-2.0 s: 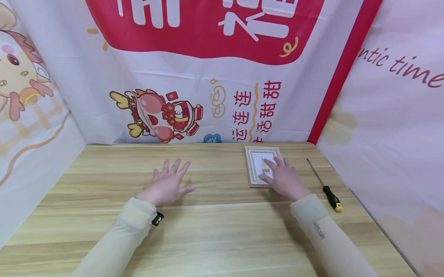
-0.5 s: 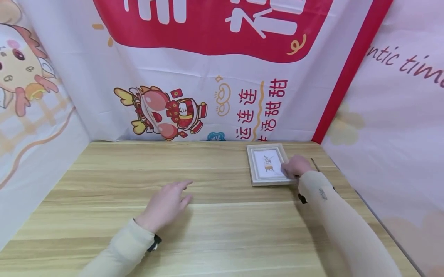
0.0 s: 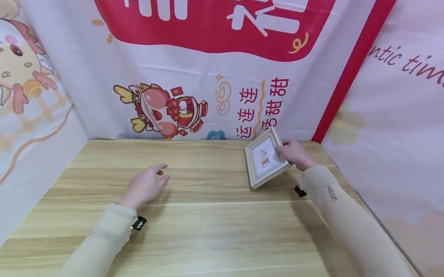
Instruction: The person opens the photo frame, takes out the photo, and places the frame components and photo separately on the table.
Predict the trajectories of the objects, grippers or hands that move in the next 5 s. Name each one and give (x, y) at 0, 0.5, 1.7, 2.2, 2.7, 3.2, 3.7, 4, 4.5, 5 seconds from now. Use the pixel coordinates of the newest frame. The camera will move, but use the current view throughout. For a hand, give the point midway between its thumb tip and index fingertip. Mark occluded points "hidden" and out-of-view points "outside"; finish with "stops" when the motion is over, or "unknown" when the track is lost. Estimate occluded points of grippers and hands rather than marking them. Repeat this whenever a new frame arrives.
white photo frame: (267, 158) (268, 163) (229, 180) (222, 182) stops
screwdriver with black and yellow handle: (330, 185) (330, 185) (330, 185) (330, 185) (330, 185) (330, 185) (330, 185) (331, 184) (329, 167) (290, 157)
left hand: (165, 170) (159, 161) (148, 152) (153, 155) (169, 162) (194, 179) (203, 188) stops
right hand: (272, 147) (262, 149) (201, 185) (200, 178) (252, 149) (306, 165) (324, 186) (324, 186) (321, 168) (283, 160)

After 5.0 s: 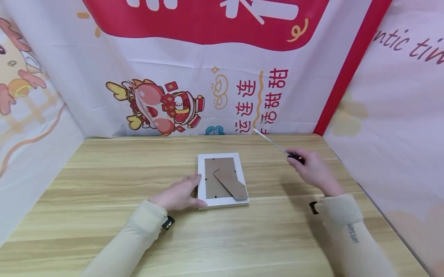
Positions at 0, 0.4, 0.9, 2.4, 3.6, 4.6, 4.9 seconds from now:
screwdriver with black and yellow handle: (289, 154) (254, 169) (252, 175) (248, 177) (245, 170) (222, 160) (214, 160)
right hand: (283, 156) (251, 171) (249, 178) (247, 181) (245, 175) (226, 158) (217, 154)

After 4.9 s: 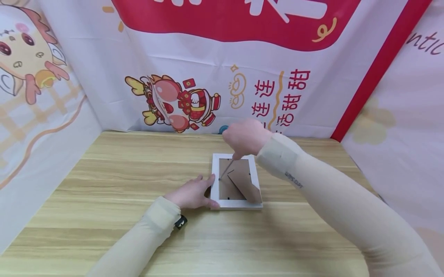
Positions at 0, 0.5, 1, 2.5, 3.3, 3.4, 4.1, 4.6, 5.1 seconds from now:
screwdriver with black and yellow handle: (232, 161) (226, 161) (224, 162) (262, 175) (233, 161) (231, 161) (218, 159) (214, 162) (214, 161)
right hand: (233, 155) (223, 152) (222, 151) (262, 177) (236, 156) (231, 155) (211, 151) (203, 148) (204, 149)

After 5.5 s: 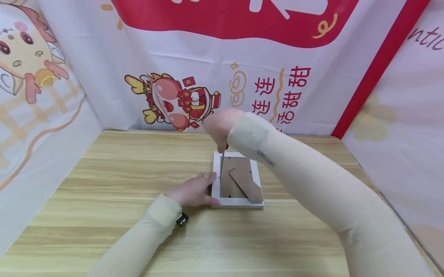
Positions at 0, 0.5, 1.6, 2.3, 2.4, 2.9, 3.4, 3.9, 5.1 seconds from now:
screwdriver with black and yellow handle: (223, 154) (259, 147) (294, 164) (317, 164) (318, 165) (311, 168) (310, 169) (310, 169) (314, 171)
right hand: (218, 148) (262, 149) (292, 168) (312, 168) (313, 168) (308, 172) (307, 173) (306, 173) (254, 158)

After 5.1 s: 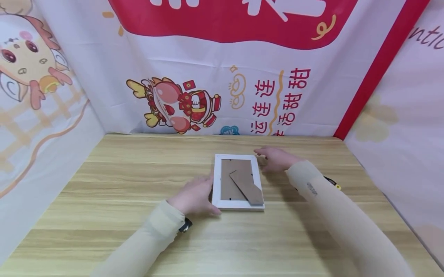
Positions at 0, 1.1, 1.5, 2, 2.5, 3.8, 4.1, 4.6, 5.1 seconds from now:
white photo frame: (238, 182) (236, 184) (240, 184) (244, 190) (246, 189) stops
left hand: (216, 192) (206, 195) (206, 182) (214, 178) (218, 174) (220, 193) stops
right hand: (255, 160) (259, 174) (266, 186) (268, 203) (268, 204) (312, 169) (315, 170) (317, 173) (316, 176)

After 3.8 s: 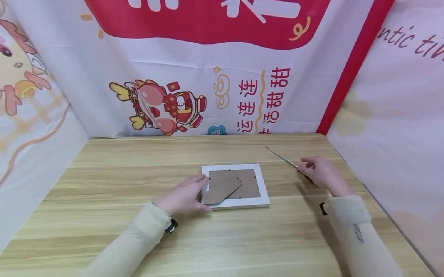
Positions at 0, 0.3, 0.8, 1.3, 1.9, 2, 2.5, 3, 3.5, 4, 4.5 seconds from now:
screwdriver with black and yellow handle: (298, 168) (298, 168) (298, 167) (298, 168) (298, 171) (299, 172) (298, 162) (285, 160) (264, 174) (255, 182) (251, 181)
right hand: (295, 164) (298, 165) (300, 168) (299, 171) (301, 176) (301, 178) (298, 167) (284, 165) (263, 177) (255, 184) (251, 182)

